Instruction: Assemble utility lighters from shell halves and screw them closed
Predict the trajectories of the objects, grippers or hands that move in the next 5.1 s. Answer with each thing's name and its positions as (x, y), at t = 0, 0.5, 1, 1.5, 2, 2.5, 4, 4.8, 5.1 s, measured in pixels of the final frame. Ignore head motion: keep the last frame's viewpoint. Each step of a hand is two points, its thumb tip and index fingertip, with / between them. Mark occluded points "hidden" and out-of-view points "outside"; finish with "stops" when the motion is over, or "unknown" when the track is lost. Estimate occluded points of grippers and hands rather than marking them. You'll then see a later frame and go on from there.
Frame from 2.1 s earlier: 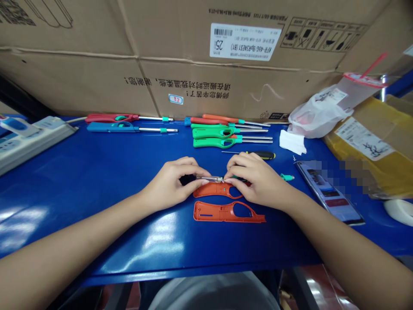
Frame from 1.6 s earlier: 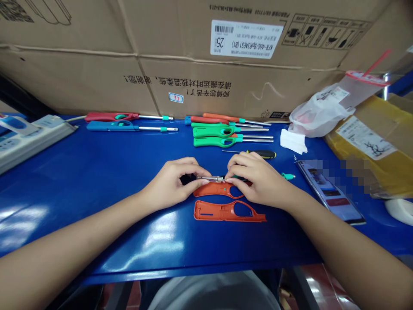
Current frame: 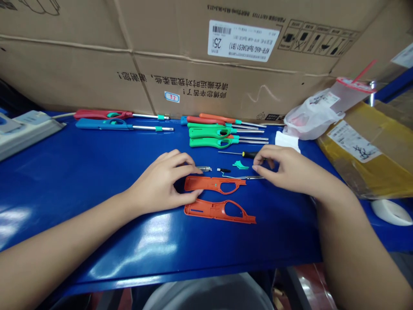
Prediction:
metal nozzle tube with wired igniter: (252, 177) (250, 157) (245, 189) (246, 191) (246, 191) (245, 190) (243, 192) (244, 196) (219, 190)
orange lighter shell half: (218, 211) (215, 200) (213, 195) (212, 194) (211, 193) stops
orange lighter shell half: (214, 183) (211, 172) stops
left hand: (200, 192)/(202, 178) (204, 210)/(202, 200) (201, 203)/(199, 193) (202, 202)/(198, 193) (201, 202)/(197, 194) (200, 200)/(198, 193) (203, 200)/(209, 189) (206, 191)/(216, 186) (204, 186)/(213, 183)
right hand: (256, 170)/(253, 169) (252, 164)/(254, 164) (249, 191)/(248, 194) (248, 191)/(245, 199) (249, 189)/(244, 199) (249, 189)/(244, 197) (242, 195)/(238, 196) (233, 199)/(228, 202) (227, 197)/(224, 200)

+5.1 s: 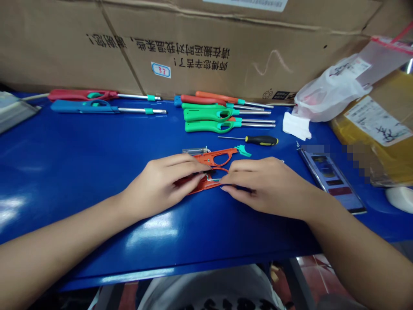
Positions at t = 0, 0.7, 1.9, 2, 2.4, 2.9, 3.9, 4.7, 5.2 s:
metal nozzle tube with wired igniter: (218, 181) (268, 166) (267, 167) (267, 167) (220, 183) (226, 183) (245, 177) (248, 177) (245, 180)
teal plastic trigger: (243, 151) (243, 151) (243, 151) (243, 151) (243, 151) (243, 151) (244, 155) (224, 173) (219, 179)
left hand: (201, 177)/(212, 173) (199, 176)/(208, 175) (200, 178)/(206, 175) (200, 178)/(206, 175) (200, 180)/(207, 177) (201, 186)/(207, 182) (201, 181)/(208, 179) (200, 179)/(210, 175) (203, 182)/(209, 178)
right hand: (228, 188)/(224, 191) (221, 189)/(218, 191) (217, 190)/(218, 191) (217, 190)/(218, 191) (231, 195)/(231, 200) (233, 203)/(226, 206) (244, 158)/(246, 153) (228, 177)/(221, 168) (223, 185)/(214, 175)

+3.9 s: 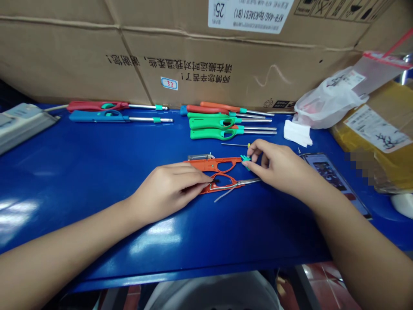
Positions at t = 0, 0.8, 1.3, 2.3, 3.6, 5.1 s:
metal nozzle tube with wired igniter: (248, 182) (251, 182) (248, 185) (248, 185) (247, 180) (230, 188)
orange lighter shell half: (213, 185) (210, 187) (208, 191) (208, 192) (210, 187) (212, 189)
teal plastic trigger: (247, 161) (228, 178) (223, 184) (221, 184) (221, 181) (221, 185)
left hand: (206, 186)/(213, 184) (206, 184)/(214, 180) (208, 187)/(214, 183) (206, 199)/(218, 182) (205, 195)/(214, 183) (205, 198)/(215, 191)
right hand: (247, 164)/(249, 159) (232, 182)/(225, 174) (227, 190)/(218, 181) (224, 187)/(220, 184) (232, 183)/(230, 189) (233, 188)/(235, 196)

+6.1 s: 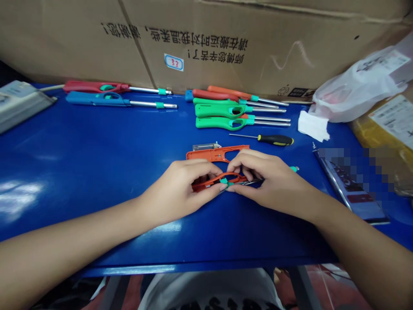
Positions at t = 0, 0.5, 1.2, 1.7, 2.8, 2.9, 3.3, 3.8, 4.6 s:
metal nozzle tube with wired igniter: (252, 182) (259, 183) (246, 179) (244, 178) (262, 174) (264, 173) (252, 181) (250, 180) (255, 179)
orange lighter shell half: (212, 181) (214, 181) (215, 180) (215, 180) (217, 180) (218, 180) (220, 179) (222, 177) (226, 177)
teal plastic trigger: (225, 183) (226, 184) (223, 179) (222, 179) (223, 181) (223, 181) (229, 178) (230, 175) (233, 177)
left hand: (224, 187)/(224, 182) (220, 187)/(222, 181) (217, 179)/(221, 175) (217, 178)/(221, 176) (217, 180)/(223, 172) (218, 180)/(224, 173) (218, 182)/(224, 171) (215, 188)/(223, 183) (206, 191)/(226, 186)
right hand: (231, 186)/(231, 178) (234, 185)/(233, 180) (251, 179)/(244, 182) (255, 175)/(240, 183) (246, 178)/(243, 184) (245, 178)/(246, 184) (250, 177)/(251, 183) (247, 176)/(249, 182) (250, 174)/(253, 177)

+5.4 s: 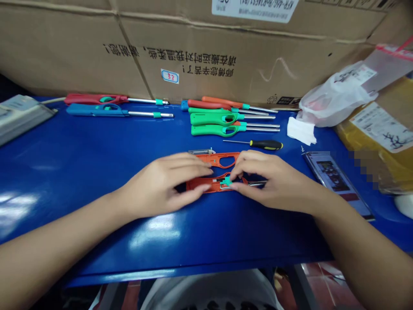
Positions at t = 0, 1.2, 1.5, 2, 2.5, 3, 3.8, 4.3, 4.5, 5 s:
clear lighter fuel tank: (201, 152) (201, 152) (201, 152) (201, 152) (201, 152) (199, 153) (204, 160) (208, 179) stops
left hand: (205, 186)/(216, 175) (201, 168)/(208, 162) (209, 200)/(225, 191) (210, 198)/(226, 189) (212, 199)/(226, 190) (195, 154)/(196, 147) (201, 153)/(205, 155) (212, 171)/(208, 185) (213, 174)/(209, 186) (212, 175)/(209, 183)
right hand: (233, 184)/(234, 186) (249, 184)/(244, 187) (249, 183)/(245, 186) (247, 182)/(246, 186) (244, 182)/(238, 183) (235, 192)/(231, 195) (231, 189)/(234, 192) (230, 186)/(229, 190) (228, 186)/(229, 192) (229, 187)/(231, 196)

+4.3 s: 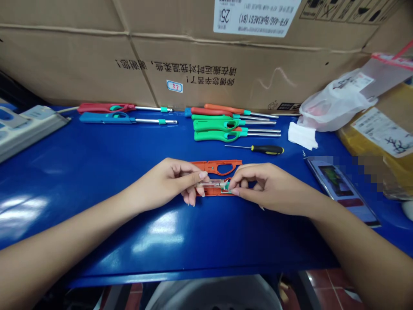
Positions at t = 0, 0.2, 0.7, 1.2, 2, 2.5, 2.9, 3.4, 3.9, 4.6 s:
left hand: (214, 176)/(210, 189) (215, 178)/(211, 190) (214, 179)/(211, 188) (213, 180)/(211, 189) (213, 182)/(212, 192) (212, 182)/(212, 193) (212, 182)/(212, 192) (213, 184)/(215, 186) stops

